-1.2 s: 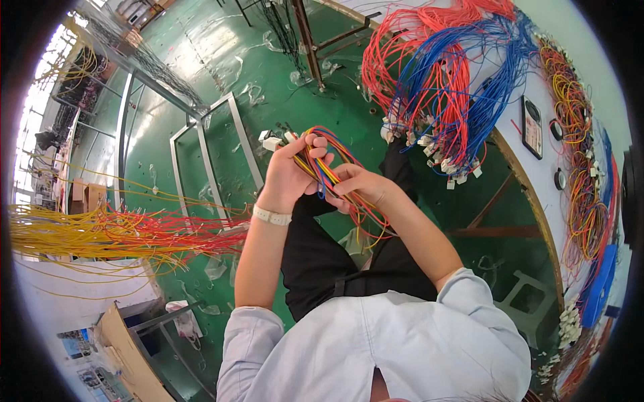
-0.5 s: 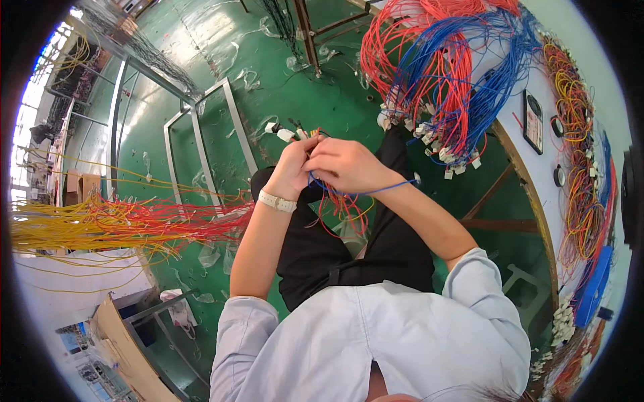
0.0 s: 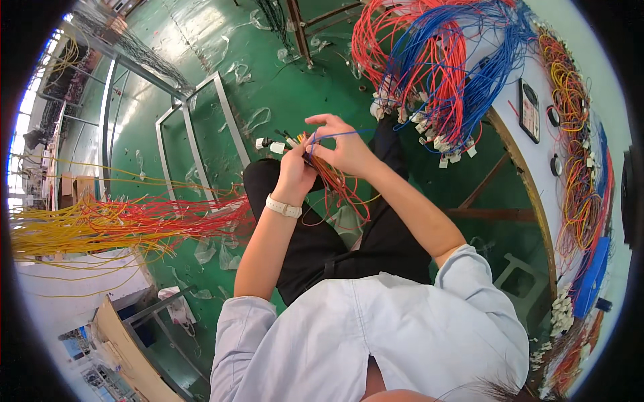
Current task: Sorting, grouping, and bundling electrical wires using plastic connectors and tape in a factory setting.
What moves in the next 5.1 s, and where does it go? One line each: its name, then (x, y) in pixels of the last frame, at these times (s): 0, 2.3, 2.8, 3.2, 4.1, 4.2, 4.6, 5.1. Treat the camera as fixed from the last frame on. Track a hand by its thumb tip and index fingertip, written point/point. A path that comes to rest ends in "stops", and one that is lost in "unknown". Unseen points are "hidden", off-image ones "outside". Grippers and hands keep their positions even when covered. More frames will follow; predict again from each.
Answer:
coiled multicolor wire bundle: (324, 171) hidden hidden (573, 182) stops
long yellow wire: hidden hidden hidden hidden (328, 169) (339, 129) (340, 130) (292, 140)

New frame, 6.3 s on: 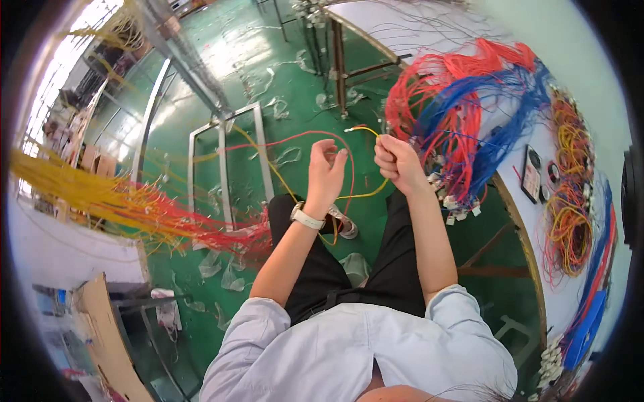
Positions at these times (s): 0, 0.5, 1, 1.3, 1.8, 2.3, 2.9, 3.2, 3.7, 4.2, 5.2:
long yellow wire: (377, 189) (370, 204) (327, 188) (294, 205) (324, 171) (327, 188) (337, 155) (335, 198) (326, 195) (427, 217) (373, 206)
long red wire: (324, 134) (299, 216) (357, 183) (348, 178) (337, 171) (339, 181) hidden hidden hidden (307, 228) (287, 207)
left hand: (343, 151)/(334, 144) (257, 180)/(246, 180) (336, 218)/(341, 204) (328, 248)/(338, 235) (248, 114)/(244, 98) (310, 137)/(320, 150) (320, 160)/(330, 155) (304, 171)/(319, 173) (306, 172)/(324, 165) (317, 186)/(323, 194) (360, 224)/(359, 228)
right hand: (385, 136)/(381, 145) (376, 157)/(371, 151) (318, 143)/(324, 142) (230, 127)/(223, 139) (371, 203)/(372, 208) (373, 181)/(366, 184) (350, 157)/(352, 164) (346, 194)/(348, 203) (327, 194)/(328, 185) (494, 200)/(484, 190) (394, 205)/(398, 188)

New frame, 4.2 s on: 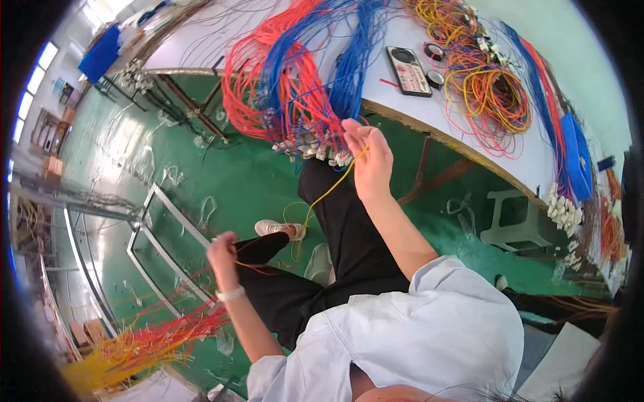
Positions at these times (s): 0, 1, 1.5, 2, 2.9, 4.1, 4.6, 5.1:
long yellow wire: (327, 193) (268, 226) (274, 234) (274, 238) (269, 229) (268, 223) (252, 225) (259, 239)
long red wire: (254, 267) (231, 262) (216, 257) stops
black tape roll: (435, 78) (435, 78) (435, 78) (435, 78) (275, 245) (240, 253) (260, 262) (252, 258)
left hand: (225, 237)/(235, 238) (274, 246)/(277, 249) (276, 247)/(285, 249) (277, 249)/(286, 251) (272, 238)/(280, 241) (260, 255)/(265, 267) (242, 252)/(248, 255) (252, 260)/(263, 265)
right hand: (378, 129)/(359, 129) (280, 215)/(272, 198) unknown

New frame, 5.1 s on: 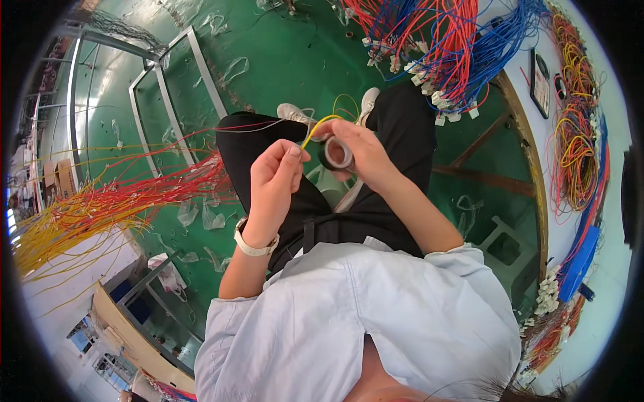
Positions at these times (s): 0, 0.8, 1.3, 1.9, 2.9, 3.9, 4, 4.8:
long yellow wire: (318, 125) (344, 142) (332, 132) (353, 125) (344, 119) (347, 163) (345, 175) (327, 159)
black tape roll: (336, 154) (324, 156) (325, 148) (327, 144) (322, 139) (575, 187) (582, 159) (554, 103)
left hand: (298, 146)/(306, 159) (298, 147)/(298, 149) (309, 151)/(310, 159) (320, 151)/(326, 163) (309, 146)/(314, 159) (291, 196)/(290, 198) (308, 202)/(301, 202) (254, 166)/(260, 146)
right hand: (337, 126)/(318, 137) (327, 136)/(305, 137) (330, 161)/(308, 126) (313, 136)/(303, 115) (335, 153)/(312, 117) (578, 183)/(573, 178) (583, 154)/(582, 148) (350, 157)/(359, 159)

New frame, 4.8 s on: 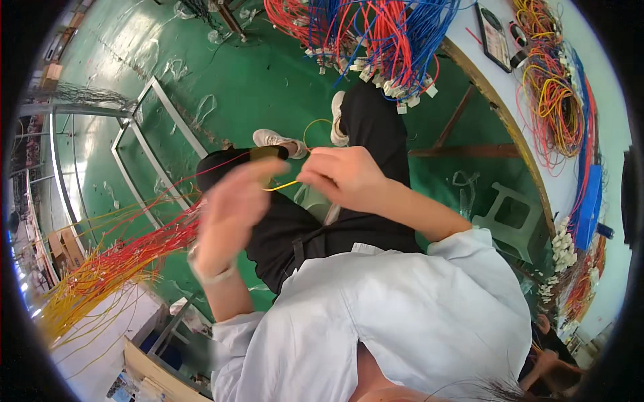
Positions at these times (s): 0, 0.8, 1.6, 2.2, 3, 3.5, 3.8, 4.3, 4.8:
long yellow wire: (285, 185) (297, 206) (310, 119) (264, 174) (327, 159) (281, 149) (250, 91) (247, 58) (231, 104)
brown wire with white connector: hidden hidden hidden hidden hidden hidden hidden outside (159, 51)
left hand: (220, 210)/(222, 189) (204, 240)/(206, 245) (319, 168)/(322, 151) (102, 212)/(106, 201) (313, 146)/(315, 135) (228, 84)/(238, 79) (202, 48)/(207, 43) (219, 3)/(222, 0) (153, 46)/(159, 53)
right hand: (306, 178)/(317, 176) (370, 176)/(370, 174) (331, 131)/(331, 141) (369, 153)/(370, 161) (323, 144)/(329, 142) (313, 137)/(316, 145) (304, 155)/(304, 163) (286, 153)/(286, 161) (282, 154)/(284, 164)

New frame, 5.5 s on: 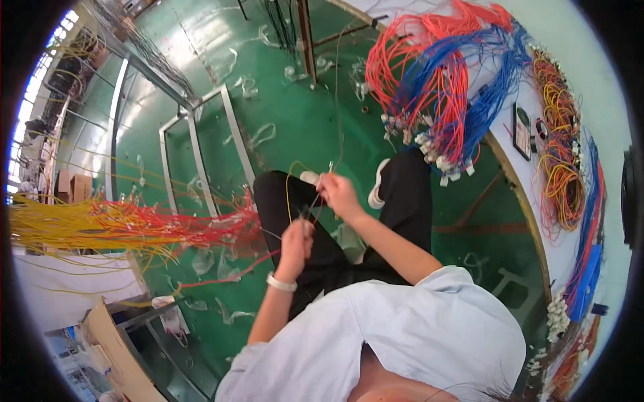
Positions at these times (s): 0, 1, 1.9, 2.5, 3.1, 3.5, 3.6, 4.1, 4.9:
long yellow wire: (289, 191) (372, 180) (355, 192) (323, 194) (267, 207) (286, 218) (258, 205) (322, 175) (284, 184)
brown wire with white connector: (334, 161) (401, 193) (401, 175) (350, 148) (363, 115) (359, 88) (371, 88) (314, 179) (287, 176)
left hand: (301, 222)/(310, 229) (330, 169)/(354, 179) (349, 186)/(352, 174) (286, 203)/(277, 213) (149, 248)/(135, 224) (174, 265)/(139, 240) (113, 254)/(102, 238) (300, 105)/(311, 97) (261, 177)/(262, 167)
right hand: (321, 177)/(319, 191) (366, 206)/(366, 207) (367, 196)/(360, 217) (373, 160)/(346, 161) (406, 71)/(394, 70) (410, 35)/(396, 31) (443, 37)/(445, 36) (361, 232)/(357, 235) (330, 158)/(322, 153)

